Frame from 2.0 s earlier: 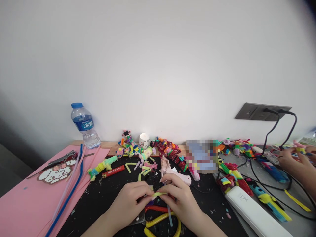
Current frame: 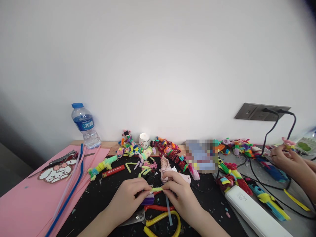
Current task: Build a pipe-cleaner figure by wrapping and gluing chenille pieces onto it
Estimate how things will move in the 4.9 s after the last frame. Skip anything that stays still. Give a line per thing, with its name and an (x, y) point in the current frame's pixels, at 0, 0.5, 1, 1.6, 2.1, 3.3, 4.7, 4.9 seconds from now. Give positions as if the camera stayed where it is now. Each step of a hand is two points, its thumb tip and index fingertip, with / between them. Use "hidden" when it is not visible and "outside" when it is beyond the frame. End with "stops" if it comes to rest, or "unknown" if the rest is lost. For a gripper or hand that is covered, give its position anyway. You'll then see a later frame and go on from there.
light green folded pipe-cleaner piece: (157, 190) (156, 190) (157, 188) (156, 186) (156, 185) (149, 189) stops
left hand: (150, 189)/(152, 196) (149, 189)/(152, 195) (148, 187)/(154, 190) (148, 186)/(153, 190) (148, 185)/(153, 187) (141, 188)/(145, 194) (128, 165)/(132, 161) (127, 169)/(132, 162)
right hand: (166, 188)/(162, 192) (166, 188)/(161, 193) (167, 187)/(163, 190) (166, 186)/(162, 190) (167, 185)/(162, 188) (172, 178)/(166, 184) (167, 201)/(153, 194) (168, 197)/(155, 191)

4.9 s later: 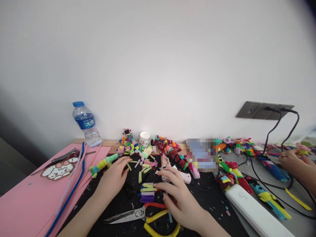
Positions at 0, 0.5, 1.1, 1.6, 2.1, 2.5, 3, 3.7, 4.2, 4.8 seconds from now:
light green folded pipe-cleaner piece: (130, 163) (130, 167) (146, 173) (156, 191) (157, 185) (157, 185) (155, 188) (157, 185) (157, 188) (161, 189)
left hand: (127, 167)/(133, 160) (127, 168)/(133, 163) (143, 177)/(150, 175) (153, 189)/(158, 191) (150, 185)/(154, 190) (151, 185)/(157, 189) (149, 189)/(154, 189) (149, 185)/(154, 189) (150, 187)/(155, 192) (152, 190)/(157, 195)
right hand: (168, 194)/(155, 188) (170, 188)/(160, 184) (168, 185)/(161, 179) (160, 197)/(154, 183) (167, 186)/(161, 185) (168, 185)/(162, 185) (164, 189)/(158, 190) (167, 184)/(162, 186) (164, 187)/(164, 193) (169, 183)/(168, 189)

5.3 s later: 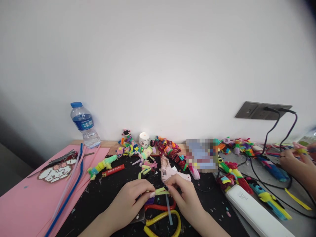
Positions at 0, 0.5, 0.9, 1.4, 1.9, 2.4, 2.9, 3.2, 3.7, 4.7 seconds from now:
light green folded pipe-cleaner piece: (161, 191) (161, 189) (150, 169) (146, 166) (147, 166) (149, 168) stops
pale pink hot glue gun: (167, 171) (167, 171) (167, 171) (173, 169) (169, 178) (168, 178) (167, 179) (167, 179) (168, 178) (170, 175)
left hand: (152, 192)/(156, 197) (151, 189)/(155, 196) (143, 175)/(146, 178) (140, 172)/(142, 179) (141, 173)/(142, 180) (142, 175)/(145, 181) stops
right hand: (169, 185)/(169, 191) (172, 182)/(168, 181) (179, 182)/(172, 167) (175, 176)/(173, 168) (167, 183)/(169, 182) (165, 182)/(168, 184) (166, 184)/(170, 187) (166, 184)/(169, 187) (167, 184)/(172, 188) (169, 182)/(173, 186)

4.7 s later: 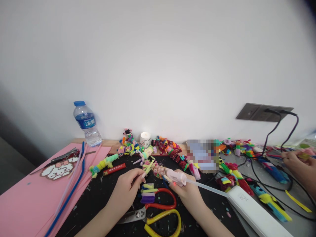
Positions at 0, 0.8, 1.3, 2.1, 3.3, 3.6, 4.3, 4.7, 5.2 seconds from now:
light green folded pipe-cleaner piece: (150, 168) (149, 168) (149, 168) (150, 167) (159, 190) (158, 190) (157, 188) (159, 189) (159, 190)
pale pink hot glue gun: (170, 174) (171, 173) (172, 172) (168, 171) (165, 168) stops
left hand: (144, 174)/(145, 181) (143, 174)/(146, 180) (143, 174)/(145, 181) (143, 174)/(145, 179) (154, 191)/(152, 199) (155, 191)/(152, 199) (153, 194)/(156, 188) (153, 191)/(157, 190) (152, 191)/(156, 193)
right hand: (170, 181)/(174, 185) (171, 179)/(174, 184) (172, 178)/(173, 181) (175, 181)/(172, 167) (166, 188)/(160, 184) (166, 189)/(160, 186) (167, 187)/(161, 185) (165, 188)/(160, 186) (164, 189)/(160, 188)

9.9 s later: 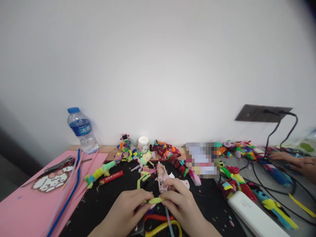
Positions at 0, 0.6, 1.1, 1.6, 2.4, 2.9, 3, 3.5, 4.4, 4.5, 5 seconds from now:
left hand: (150, 204)/(155, 202) (150, 202)/(155, 201) (151, 203)/(156, 202) (152, 205)/(157, 205) (151, 204)/(154, 204) (151, 203)/(152, 205) (150, 203)/(152, 206) (150, 202)/(149, 206) (148, 200)/(151, 196) (150, 203)/(155, 199) (150, 202)/(154, 204)
right hand: (166, 197)/(160, 200) (165, 197)/(160, 198) (162, 201)/(159, 199) (162, 202)/(157, 202) (163, 199)/(158, 200) (164, 199)/(159, 201) (164, 199)/(159, 202) (164, 199)/(159, 201) (165, 195)/(160, 197) (164, 197)/(160, 199) (163, 199)/(159, 202)

